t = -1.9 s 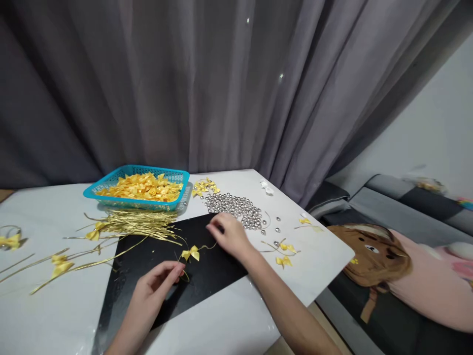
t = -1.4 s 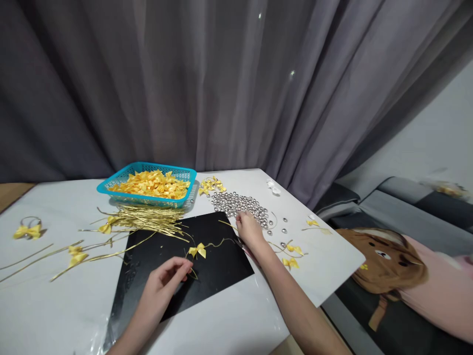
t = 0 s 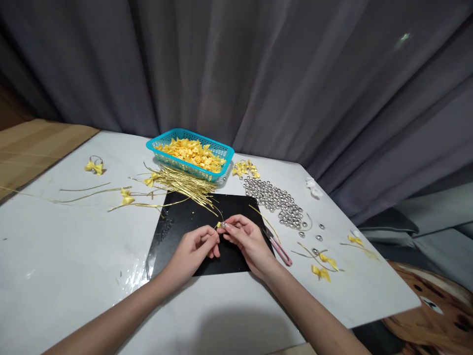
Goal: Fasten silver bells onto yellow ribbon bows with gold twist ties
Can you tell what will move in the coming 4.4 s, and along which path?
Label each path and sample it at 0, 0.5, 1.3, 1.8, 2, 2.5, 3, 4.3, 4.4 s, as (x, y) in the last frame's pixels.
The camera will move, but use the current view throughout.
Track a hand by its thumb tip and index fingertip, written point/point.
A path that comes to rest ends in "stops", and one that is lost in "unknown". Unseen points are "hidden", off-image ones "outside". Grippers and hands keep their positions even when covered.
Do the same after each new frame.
yellow ribbon bow: (219, 226) (218, 226) (223, 233) (219, 245) (219, 239) (220, 238) (220, 239) (221, 232) (222, 232)
small silver bell: (222, 226) (221, 230) (222, 236) (223, 236) (222, 237) (224, 239) (224, 240) (230, 233) (229, 234)
thin yellow thread with needle: hidden hidden (241, 224) (245, 219) (249, 222) (251, 223) (249, 225) (250, 232) (250, 233)
left hand: (221, 234)/(218, 249) (220, 233)/(218, 247) (221, 240)/(220, 247) (222, 238)/(219, 238) (224, 243)/(218, 234) (224, 238)/(217, 230) (220, 242)/(221, 238) (220, 234)/(216, 233) (220, 234)/(216, 233)
right hand: (226, 225)/(227, 223) (223, 230)/(224, 226) (267, 202)/(264, 205) (285, 191)/(286, 191) (286, 195)/(289, 195) (292, 199)/(292, 197) (288, 205)/(281, 202) (279, 208)/(280, 208) (282, 208)/(283, 209)

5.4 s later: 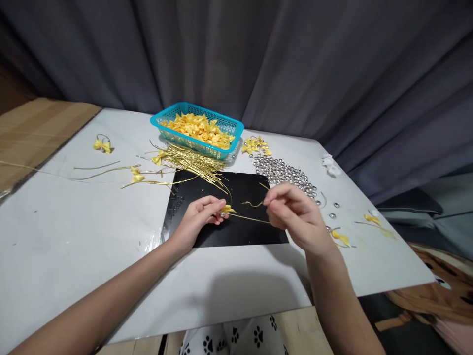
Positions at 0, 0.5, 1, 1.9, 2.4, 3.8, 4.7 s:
yellow ribbon bow: (227, 210) (228, 212) (232, 212) (230, 216) (230, 215) (230, 220) (227, 223)
left hand: (227, 201)/(224, 209) (233, 214)/(227, 206) (230, 211)/(232, 205) (227, 213)/(231, 213) (231, 218)/(231, 214) (231, 222)/(235, 215) (230, 223)/(235, 216)
right hand: (272, 202)/(267, 205) (271, 202)/(265, 203) (281, 197)/(276, 200) (245, 212)/(240, 215) (246, 215)/(237, 216) (244, 217)/(238, 224) (241, 225)/(231, 226)

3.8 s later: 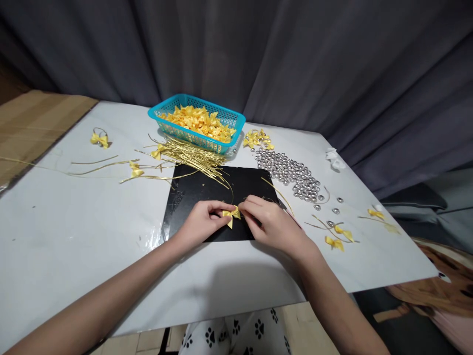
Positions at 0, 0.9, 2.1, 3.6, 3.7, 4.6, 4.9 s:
yellow ribbon bow: (231, 215) (228, 219) (233, 204) (238, 215) (239, 216) (232, 210) (233, 212)
left hand: (232, 217)/(236, 210) (232, 218)/(237, 212) (225, 215)/(232, 210) (229, 229)/(244, 224) (231, 230)/(244, 228) (233, 210)/(230, 203) (237, 211)/(233, 198)
right hand: (246, 212)/(240, 219) (243, 220)/(233, 222) (238, 215)/(235, 211) (246, 208)/(243, 216) (252, 205)/(248, 212) (297, 172)/(296, 176) (280, 176)/(282, 177)

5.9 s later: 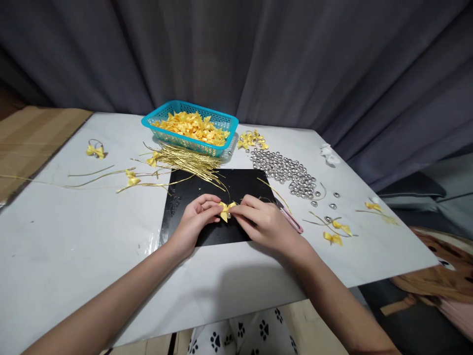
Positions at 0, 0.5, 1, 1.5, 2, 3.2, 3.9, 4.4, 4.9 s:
thin yellow thread with needle: hidden hidden (245, 211) (252, 206) (261, 198) (251, 209) (245, 216) stops
left hand: (226, 206)/(221, 202) (225, 204)/(219, 200) (221, 202)/(223, 202) (229, 211)/(226, 201) (228, 218)/(228, 202) (228, 223)/(234, 222) (213, 201)/(217, 203) (208, 195)/(211, 197) (201, 182)/(202, 176)
right hand: (236, 215)/(226, 212) (232, 209)/(236, 209) (253, 193)/(238, 190) (271, 186)/(255, 177) (291, 175)/(282, 159) (249, 183)/(242, 174) (202, 162)/(204, 158) (206, 151)/(204, 152) (216, 145)/(215, 148)

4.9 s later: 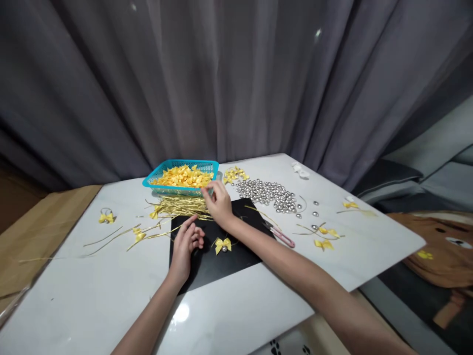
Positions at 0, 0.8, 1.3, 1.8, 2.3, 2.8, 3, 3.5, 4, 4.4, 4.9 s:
gold twist tie: (198, 200) (207, 225) (206, 219) (202, 232) (200, 228) (210, 231) (211, 228) (209, 234) (213, 243) stops
left hand: (196, 223)/(197, 217) (196, 229)/(198, 227) (184, 221)/(185, 221) (188, 223)/(194, 217) (188, 226)/(193, 216) (190, 227)/(196, 220) (191, 237)/(197, 217) (195, 223)/(196, 230) (208, 232)/(207, 243) (212, 235)/(213, 246) (215, 237)/(214, 249)
right hand: (203, 191)/(203, 193) (218, 221)/(218, 217) (228, 210)/(228, 207) (213, 229)/(214, 230) (212, 231)/(213, 230) (217, 220)/(218, 220) (218, 219)/(219, 219) (218, 223)/(216, 222) (215, 234)/(216, 236) (213, 242)/(218, 243) (213, 243)/(218, 244)

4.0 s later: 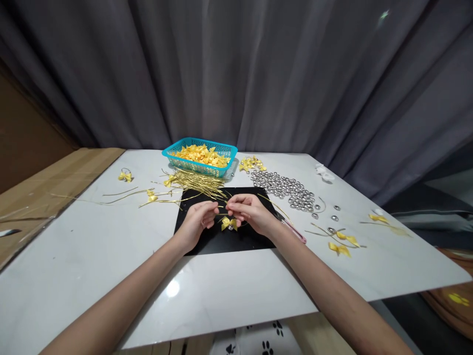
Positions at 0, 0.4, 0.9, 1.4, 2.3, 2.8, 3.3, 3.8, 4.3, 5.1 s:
yellow ribbon bow: (229, 224) (229, 224) (229, 224) (229, 224) (231, 224) (225, 218) stops
gold twist tie: (222, 214) (224, 215) (225, 216) (223, 214) (245, 227) (233, 223) (236, 227) (233, 231) stops
left hand: (220, 202)/(216, 213) (222, 207)/(222, 218) (226, 209)/(222, 221) (224, 207)/(219, 217) (229, 222)/(227, 218) (230, 216)/(227, 214) (230, 215)/(232, 214) stops
right hand: (227, 205)/(227, 208) (224, 212)/(227, 216) (223, 213)/(227, 218) (224, 210)/(224, 213) (241, 224)/(242, 225) (230, 220)/(232, 223) (234, 214)/(234, 217) (225, 216)/(230, 218) (225, 215)/(228, 218) (229, 221)/(232, 221)

